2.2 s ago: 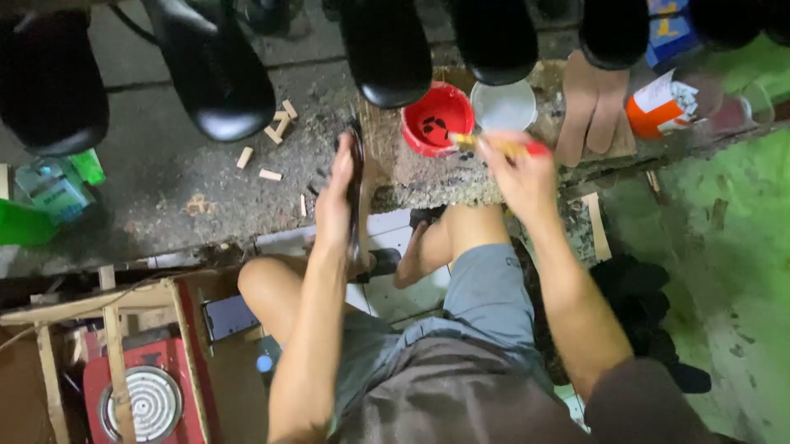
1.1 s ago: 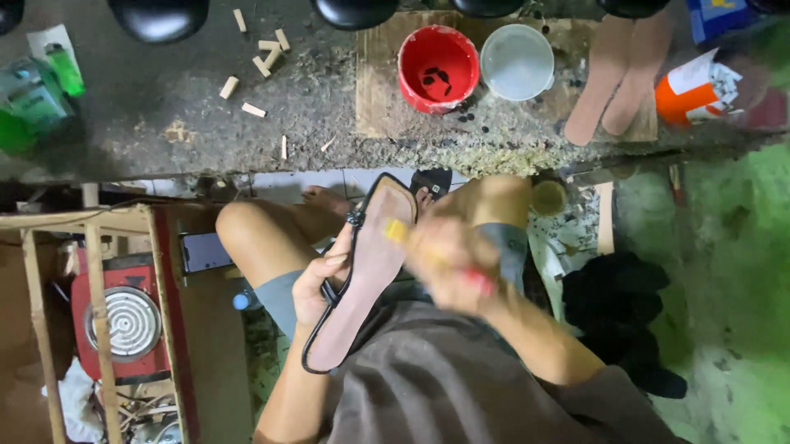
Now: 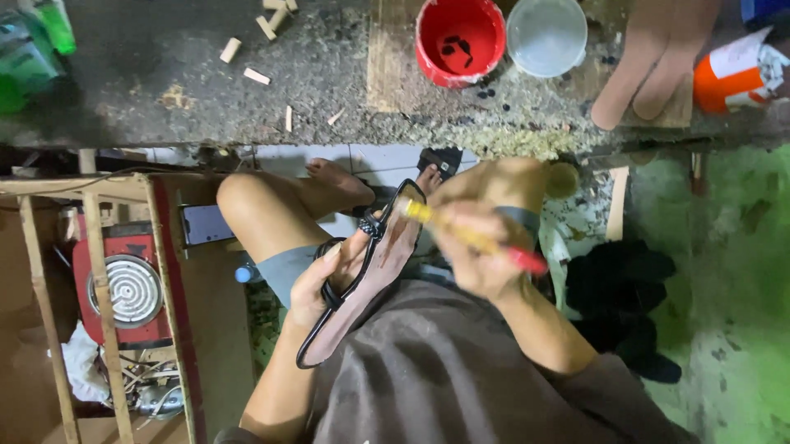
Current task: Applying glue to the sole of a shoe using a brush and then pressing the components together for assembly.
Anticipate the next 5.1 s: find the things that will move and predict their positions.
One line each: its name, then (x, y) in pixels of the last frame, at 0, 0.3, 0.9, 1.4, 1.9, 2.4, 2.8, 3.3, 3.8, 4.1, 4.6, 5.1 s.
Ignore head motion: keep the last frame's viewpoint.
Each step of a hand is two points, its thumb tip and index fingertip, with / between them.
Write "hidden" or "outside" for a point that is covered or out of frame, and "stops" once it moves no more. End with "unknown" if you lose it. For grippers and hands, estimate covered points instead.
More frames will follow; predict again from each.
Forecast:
black strappy sandal with pink sole: (367, 275) (367, 276) (363, 275) (333, 265) (358, 268) (364, 278) (357, 279) (355, 265) (347, 267) (354, 269) (344, 269) (349, 266)
yellow brush with red tip: (472, 237) (464, 236) (447, 247) (477, 44) (475, 200) (472, 247) (461, 259) (444, 257) (586, 97) (566, 81) stops
left hand: (336, 248)/(377, 216) (331, 256)/(365, 230) (339, 246)/(372, 220) (276, 229)/(332, 194) (309, 245)/(354, 212) (332, 266)/(371, 225) (328, 263)/(359, 230) (310, 240)/(354, 205) (297, 233)/(334, 214) (306, 228)/(346, 211) (282, 225)/(344, 195) (296, 240)/(344, 201)
right hand: (431, 221)/(445, 219) (432, 238)/(442, 237) (423, 246)/(424, 242) (462, 46)/(471, 44) (459, 188)/(462, 178) (430, 246)/(443, 238) (421, 258)/(428, 248) (397, 259)/(410, 251) (547, 114)/(565, 89) (563, 88)/(563, 65) (465, 54)/(448, 29) (439, 214)/(419, 181)

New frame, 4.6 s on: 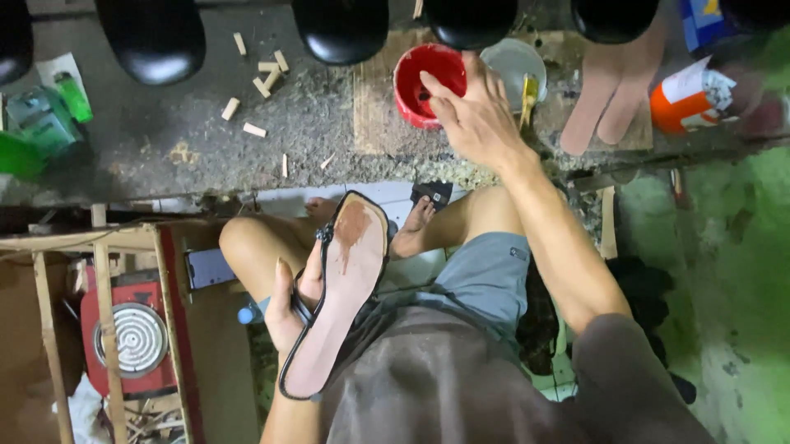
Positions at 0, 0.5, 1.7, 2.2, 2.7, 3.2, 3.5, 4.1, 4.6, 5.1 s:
black strappy sandal with pink sole: (338, 295) (344, 292) (359, 307) (342, 299) (343, 297) (354, 304) (359, 311) (363, 313) (357, 307) (361, 304)
left hand: (280, 256)/(336, 226) (293, 270)/(338, 232) (322, 282)/(360, 248) (291, 260)/(342, 229) (289, 263)/(338, 227) (311, 275)/(356, 241) (314, 279)/(358, 249) (320, 275)/(367, 246) (319, 270)/(365, 236) (325, 257)/(370, 229)
right hand: (440, 96)/(425, 76) (423, 238)/(403, 210) (384, 289)/(367, 261) (434, 112)/(424, 88) (412, 236)/(392, 210) (383, 297)/(363, 264) (411, 248)/(395, 229) (406, 295)/(376, 269) (391, 304)/(375, 267) (384, 303)/(373, 271)

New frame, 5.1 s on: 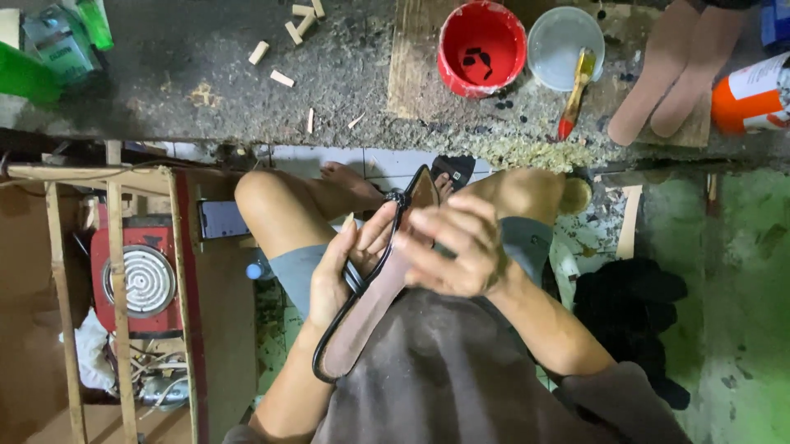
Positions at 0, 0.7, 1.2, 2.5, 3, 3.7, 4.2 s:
black strappy sandal with pink sole: (379, 280) (358, 251) (382, 240) (390, 235) (395, 228) (403, 219) (403, 210)
left hand: (347, 228)/(395, 204) (305, 225)/(349, 197) (332, 215)/(375, 184) (347, 218)/(390, 187) (345, 215)/(391, 187) (351, 219)/(393, 188) (351, 222)/(378, 175)
right hand: (404, 282)/(395, 248) (482, 63)/(502, 16) (396, 268)/(386, 219) (400, 250)/(394, 219) (403, 261)/(395, 228) (404, 265)/(399, 240) (409, 266)/(403, 216)

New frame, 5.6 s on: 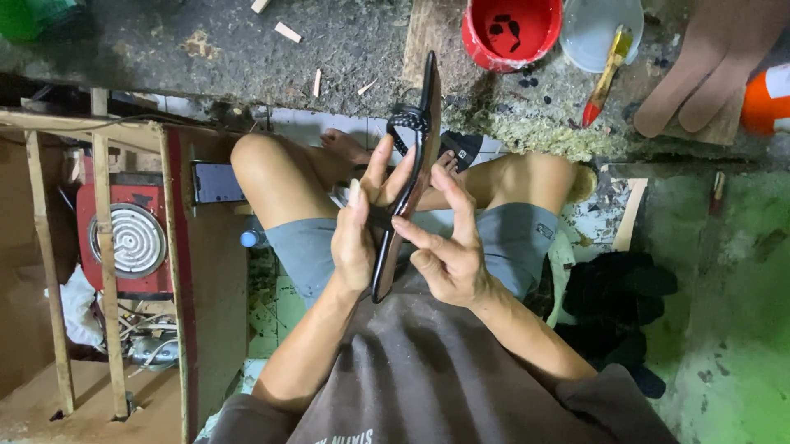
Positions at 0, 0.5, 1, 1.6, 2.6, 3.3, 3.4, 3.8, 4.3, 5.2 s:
black strappy sandal with pink sole: (411, 180) (412, 198) (379, 194) (388, 176) (404, 179) (408, 181) (403, 180) (384, 164) (389, 167) (391, 154)
left hand: (356, 194)/(384, 142) (367, 189)/(395, 149) (328, 173)/(365, 134) (330, 177)/(367, 135) (357, 188)/(387, 143) (364, 187)/(393, 147) (359, 179)/(389, 142) (320, 168)/(361, 136) (298, 178)/(353, 139) (296, 194)/(341, 125)
right hand: (421, 253)/(396, 220) (441, 228)/(475, 170) (507, 61)/(499, 20) (434, 213)/(427, 170) (389, 276)/(372, 229) (383, 275)/(406, 231) (419, 259)/(455, 190) (428, 224)/(409, 156) (410, 233)/(397, 189) (388, 300)/(354, 243)

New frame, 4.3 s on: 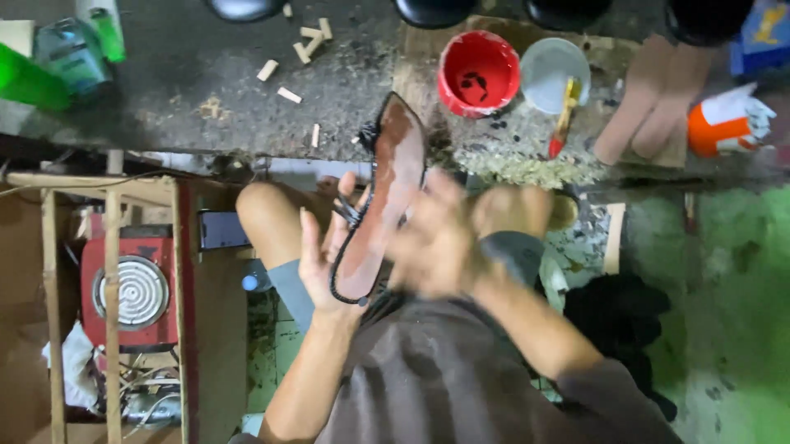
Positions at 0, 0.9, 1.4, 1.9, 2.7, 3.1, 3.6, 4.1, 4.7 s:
black strappy sandal with pink sole: (384, 200) (384, 188) (392, 192) (404, 195) (388, 201) (379, 198) (404, 193) (431, 217) (418, 244)
left hand: (305, 213)/(351, 178) (304, 227)/(341, 167) (314, 244)/(345, 173) (319, 230)/(359, 170) (308, 209)/(360, 175) (296, 215)/(344, 173) (323, 209)/(365, 162) (375, 191)/(424, 183) (397, 189)/(436, 209)
right hand: (406, 256)/(391, 219) (390, 316)/(357, 267) (397, 275)/(376, 239) (403, 303)/(377, 259) (439, 169)/(428, 132) (495, 76)/(471, 81) (404, 309)/(377, 261) (410, 314)/(384, 270) (414, 314)/(400, 266)

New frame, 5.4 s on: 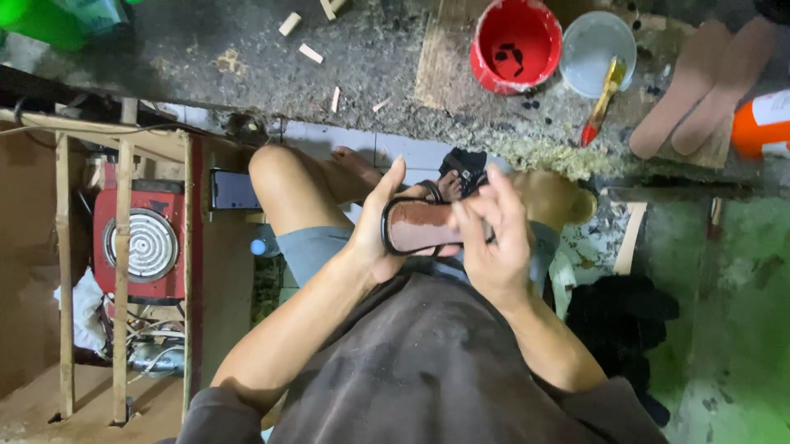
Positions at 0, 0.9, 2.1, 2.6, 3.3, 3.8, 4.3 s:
black strappy sandal with pink sole: (438, 226) (430, 228) (351, 222) (392, 252) (390, 278) (399, 301) (429, 312)
left hand: (401, 167)/(431, 190) (418, 171)/(450, 207) (300, 193)/(307, 226) (352, 229)/(342, 245) (355, 259)/(338, 266) (371, 271)/(352, 288) (404, 284)/(389, 304)
right hand: (455, 213)/(473, 191) (414, 275)/(396, 226) (515, 37)/(511, 19) (444, 212)/(438, 166) (438, 267)/(438, 217) (447, 282)/(445, 237) (476, 278)/(473, 242)

